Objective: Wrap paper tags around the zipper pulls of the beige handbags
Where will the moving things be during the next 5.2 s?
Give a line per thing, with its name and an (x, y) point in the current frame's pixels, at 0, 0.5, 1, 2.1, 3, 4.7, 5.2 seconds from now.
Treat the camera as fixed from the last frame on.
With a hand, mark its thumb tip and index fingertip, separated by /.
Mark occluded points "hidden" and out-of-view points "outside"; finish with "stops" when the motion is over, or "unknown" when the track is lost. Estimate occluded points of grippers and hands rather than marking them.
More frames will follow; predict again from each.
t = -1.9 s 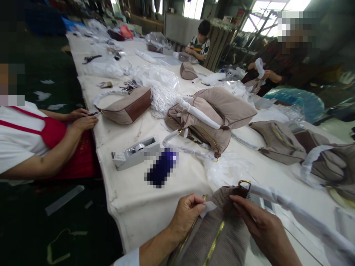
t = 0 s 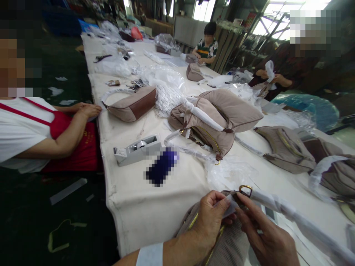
beige handbag with wrapped strap: (225, 240) (224, 236) (225, 237) (232, 242) (236, 251) (233, 254) (226, 251)
white paper tag: (230, 205) (222, 201) (221, 202) (228, 209) (229, 207) (231, 209) (238, 218)
left hand: (232, 198)/(227, 202) (230, 202)/(226, 197) (228, 202)/(228, 204) (228, 213)/(233, 214) (233, 209)/(225, 210) (235, 212)/(225, 212) (239, 219)/(234, 224)
right hand: (239, 212)/(234, 197) (234, 200)/(230, 203) unknown

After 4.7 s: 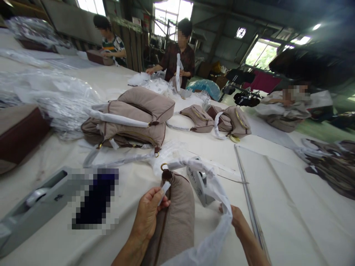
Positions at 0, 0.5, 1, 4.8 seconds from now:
beige handbag with wrapped strap: (173, 222) (168, 225) (166, 228) (136, 231)
white paper tag: (165, 189) (172, 192) (171, 196) hidden
left hand: (166, 190)/(164, 195) (171, 192)/(171, 199) (169, 196)/(170, 201) (117, 229)/(129, 221)
right hand: (221, 208)/(223, 213) (175, 195)/(180, 203) (172, 198)/(173, 198) (129, 226)/(142, 229)

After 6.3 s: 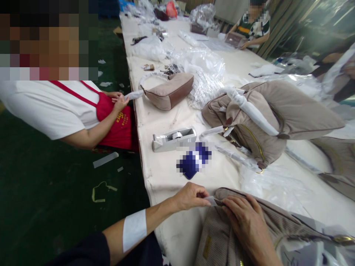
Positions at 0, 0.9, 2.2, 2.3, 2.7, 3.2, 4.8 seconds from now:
beige handbag with wrapped strap: (236, 233) (239, 232) (238, 228) (238, 229) (242, 234) (249, 243) outside
white paper tag: (212, 201) (214, 193) (216, 190) (217, 191) (218, 193) (219, 200) (228, 211)
left hand: (213, 207)/(209, 204) (223, 195)/(219, 196) (219, 194)/(219, 194) (219, 193)/(219, 193) (220, 197)/(220, 195) (221, 202)/(222, 201) (231, 212)/(224, 215)
right hand: (225, 205)/(220, 202) (227, 196)/(224, 182) (222, 196)/(219, 199) (223, 196)/(219, 198) (226, 197)/(223, 200) (229, 208)/(227, 212) unknown

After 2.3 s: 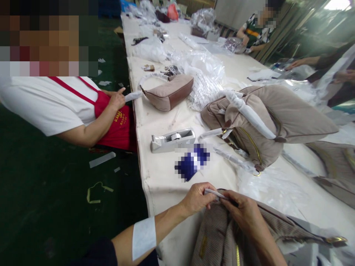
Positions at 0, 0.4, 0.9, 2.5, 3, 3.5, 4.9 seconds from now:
beige handbag with wrapped strap: (236, 233) (239, 237) (246, 247) outside outside outside (254, 264)
white paper tag: (215, 194) (216, 196) (217, 203) (225, 214) (228, 217) (246, 250) (229, 247)
left hand: (217, 196)/(217, 196) (218, 199)/(218, 197) (218, 205)/(219, 203) (228, 215)/(222, 218) (231, 219)/(223, 221) (249, 251)/(241, 255) (233, 249)/(233, 252)
right hand: (221, 199)/(217, 201) (224, 200)/(221, 203) (227, 211)/(224, 215) unknown

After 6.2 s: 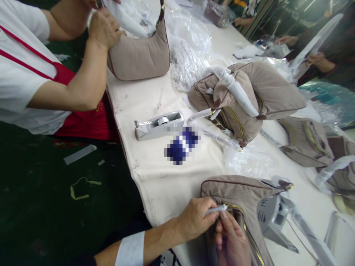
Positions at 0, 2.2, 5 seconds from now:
beige handbag with wrapped strap: (236, 218) (294, 70) (268, 85)
beige handbag with wrapped strap: (297, 142) (297, 142) (195, 207)
left hand: (217, 212)/(219, 215) (339, 94)/(343, 68) (210, 165)/(203, 172)
right hand: (221, 214)/(219, 214) outside/(348, 121) (285, 212)/(274, 208)

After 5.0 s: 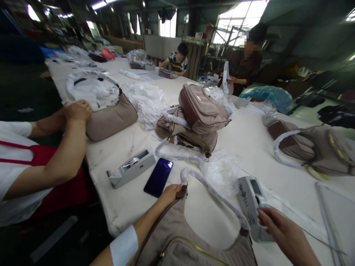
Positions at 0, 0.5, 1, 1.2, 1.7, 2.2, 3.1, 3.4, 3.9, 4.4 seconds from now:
beige handbag with wrapped strap: (186, 240) (188, 226) (191, 217) (191, 217) (191, 217) (191, 217) (186, 246) (185, 264) outside outside
white paper tag: hidden hidden hidden hidden hidden (207, 169) (177, 219) (190, 242) (181, 236) (178, 245)
left hand: (184, 186)/(182, 195) (193, 206)/(193, 194) (217, 179)/(220, 178) (208, 167)/(209, 157) (202, 173)/(210, 159) (211, 172)/(211, 166) (181, 220)/(184, 217) (192, 235)/(201, 237) (185, 240)/(184, 234) (179, 251)/(180, 244)
right hand: (252, 202)/(249, 203) (218, 173)/(220, 176) (214, 174)/(215, 174) (218, 175)/(220, 174) (215, 171)/(213, 170) (225, 174)/(223, 177) (194, 192)/(190, 196) (203, 208)/(205, 210) (198, 206)/(202, 202) (189, 212)/(195, 204)

